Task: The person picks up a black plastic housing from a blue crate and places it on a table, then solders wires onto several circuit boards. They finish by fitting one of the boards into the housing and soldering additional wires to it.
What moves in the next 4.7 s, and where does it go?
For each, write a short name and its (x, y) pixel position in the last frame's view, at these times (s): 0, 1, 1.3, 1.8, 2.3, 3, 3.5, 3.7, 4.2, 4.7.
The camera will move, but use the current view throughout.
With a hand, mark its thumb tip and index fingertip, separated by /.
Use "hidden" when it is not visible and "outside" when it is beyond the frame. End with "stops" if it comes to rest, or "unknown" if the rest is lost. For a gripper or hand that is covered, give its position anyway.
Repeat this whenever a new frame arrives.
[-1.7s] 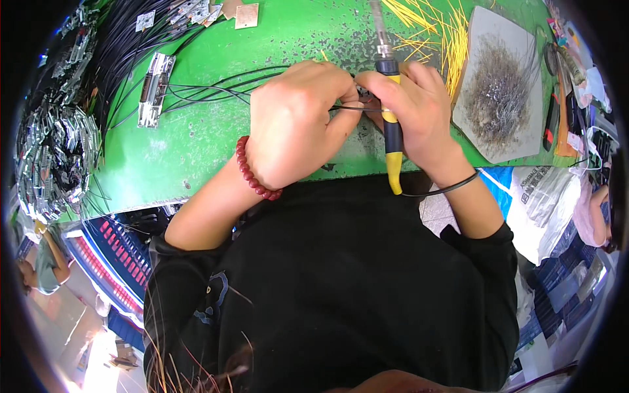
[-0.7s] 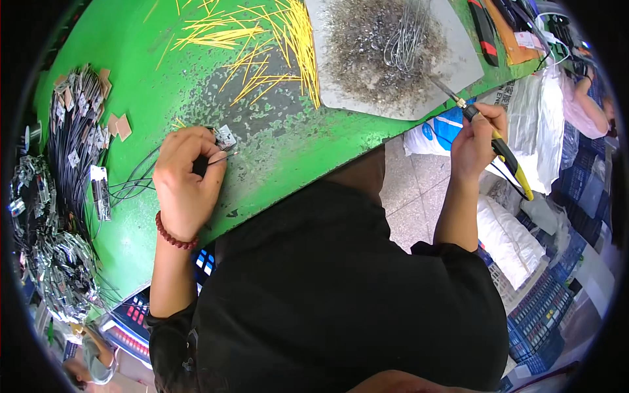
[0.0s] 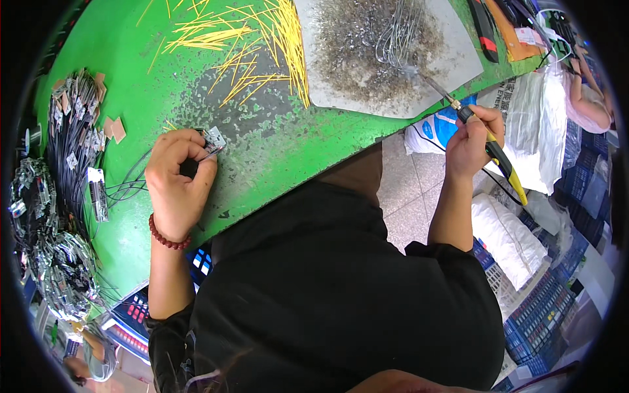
yellow and black soldering iron: (484, 138) (485, 119) (367, 147) (319, 150) (318, 149) (319, 147) (316, 146) (324, 143) stops
thin black wire: (141, 188) (142, 186) (149, 191) (152, 191) stops
right hand: (473, 117)/(473, 109) (474, 106)/(472, 97) (349, 144)/(356, 117) (298, 157)/(307, 130) (297, 157)/(307, 127) (300, 155)/(310, 126) (298, 156)/(306, 128) (307, 150)/(317, 123) stops

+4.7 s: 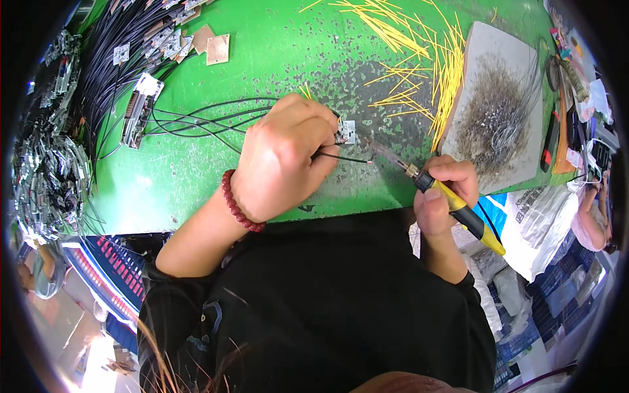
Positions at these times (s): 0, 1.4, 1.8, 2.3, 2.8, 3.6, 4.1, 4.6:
yellow and black soldering iron: (440, 193) (444, 192) (441, 167) (408, 154) (413, 156) (440, 165) (441, 189) (435, 186)
left hand: (324, 149)/(322, 146) (330, 131)/(321, 127) (328, 132)/(321, 128) (335, 137)/(325, 130) (336, 131)/(325, 129) (332, 130)/(324, 129) stops
right hand: (426, 193)/(435, 171) (429, 184)/(439, 167) (404, 142)/(414, 109) (365, 133)/(375, 108) (371, 137)/(382, 115) (409, 144)/(419, 108) (426, 181)/(432, 156) (417, 183)/(429, 164)

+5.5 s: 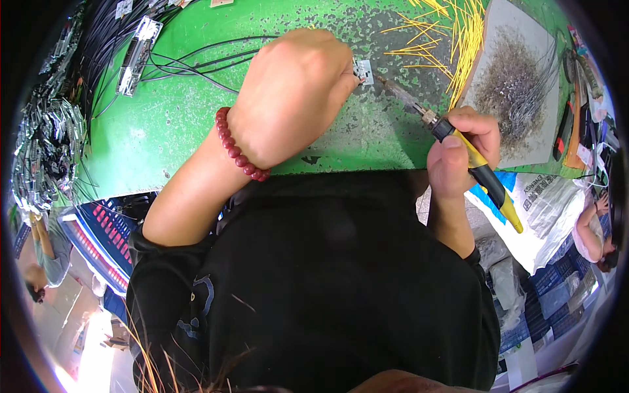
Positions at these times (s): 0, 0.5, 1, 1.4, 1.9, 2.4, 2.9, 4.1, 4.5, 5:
yellow and black soldering iron: (461, 147) (459, 143) (456, 140) (464, 146) (462, 135) (448, 137) (448, 139) (558, 95) (522, 116) hidden
black plastic housing: hidden hidden hidden hidden hidden hidden hidden outside (361, 22) outside
thin black wire: (226, 88) (213, 78) (210, 76) (210, 81) (210, 73) (256, 97) (256, 97) hidden hidden hidden
left hand: (344, 77)/(335, 74) (348, 68)/(331, 65) (349, 64)/(331, 63) (348, 66)/(333, 66) (348, 72)/(331, 71) outside unknown
right hand: (449, 138)/(457, 121) (444, 133)/(452, 116) (442, 130)/(450, 114) (450, 140)/(459, 123) (438, 128)/(460, 99) (423, 114)/(428, 96) (427, 108)/(428, 91) (521, 48)/(555, 53) (489, 79)/(518, 80) unknown

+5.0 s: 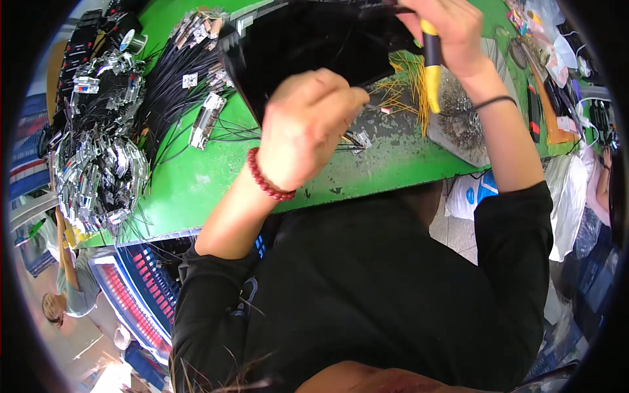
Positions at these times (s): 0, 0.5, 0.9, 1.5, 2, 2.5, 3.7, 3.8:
yellow and black soldering iron: (429, 25) (441, 121) (409, 131) (413, 133) (406, 144) (407, 135) (403, 140) (402, 140)
black plastic housing: (319, 47) (307, 94) stops
left hand: (348, 107)/(358, 97) (354, 134)/(352, 129) (355, 132)/(356, 127) (356, 128)/(352, 128) (353, 127)/(349, 128) (356, 131)/(353, 132) stops
right hand: (405, 11)/(406, 3) (394, 91)/(399, 77) (374, 130)/(383, 110) (378, 133)/(389, 112) (372, 141)/(382, 121) (373, 133)/(382, 111) (376, 136)/(377, 118) (375, 137)/(376, 117)

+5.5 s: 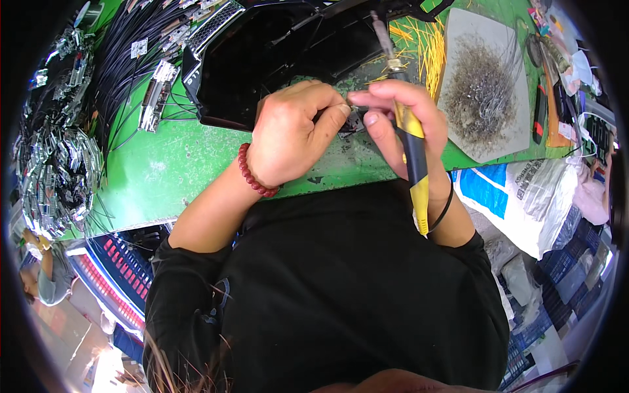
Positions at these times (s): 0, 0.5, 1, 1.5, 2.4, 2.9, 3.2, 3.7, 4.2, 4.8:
yellow and black soldering iron: (408, 123) (403, 114) (409, 120) (414, 119) (421, 124) (412, 123) (404, 111) (406, 111) (385, 126) (384, 127)
right hand: (364, 116)/(371, 86) (360, 104)/(370, 85) (359, 110)/(375, 95) (357, 119)/(385, 86) (374, 115)/(394, 88) (365, 115)/(379, 84) (361, 114)/(369, 79) (371, 110)/(375, 83) (363, 126)/(359, 104) (364, 125)/(361, 102)

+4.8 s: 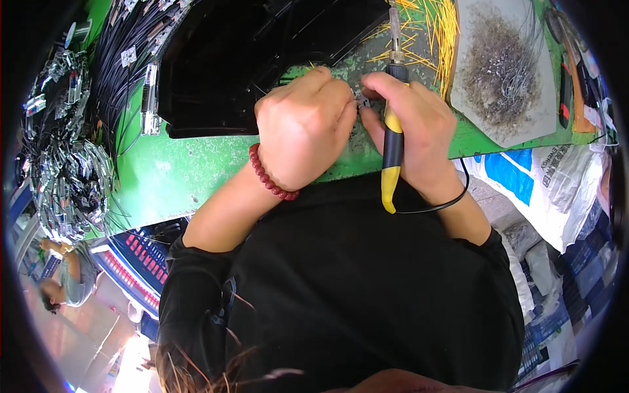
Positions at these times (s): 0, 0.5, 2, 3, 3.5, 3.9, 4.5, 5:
yellow and black soldering iron: (394, 108) (426, 109) (540, 173) (454, 148) (455, 148) (456, 148) (457, 143) (457, 142)
right hand: (372, 107)/(365, 82) (400, 98)/(404, 68) (538, 163)/(539, 152) (434, 143)/(446, 127) (441, 143)/(449, 126) (445, 141)/(451, 124) (443, 136)/(449, 121) (443, 135)/(450, 120)

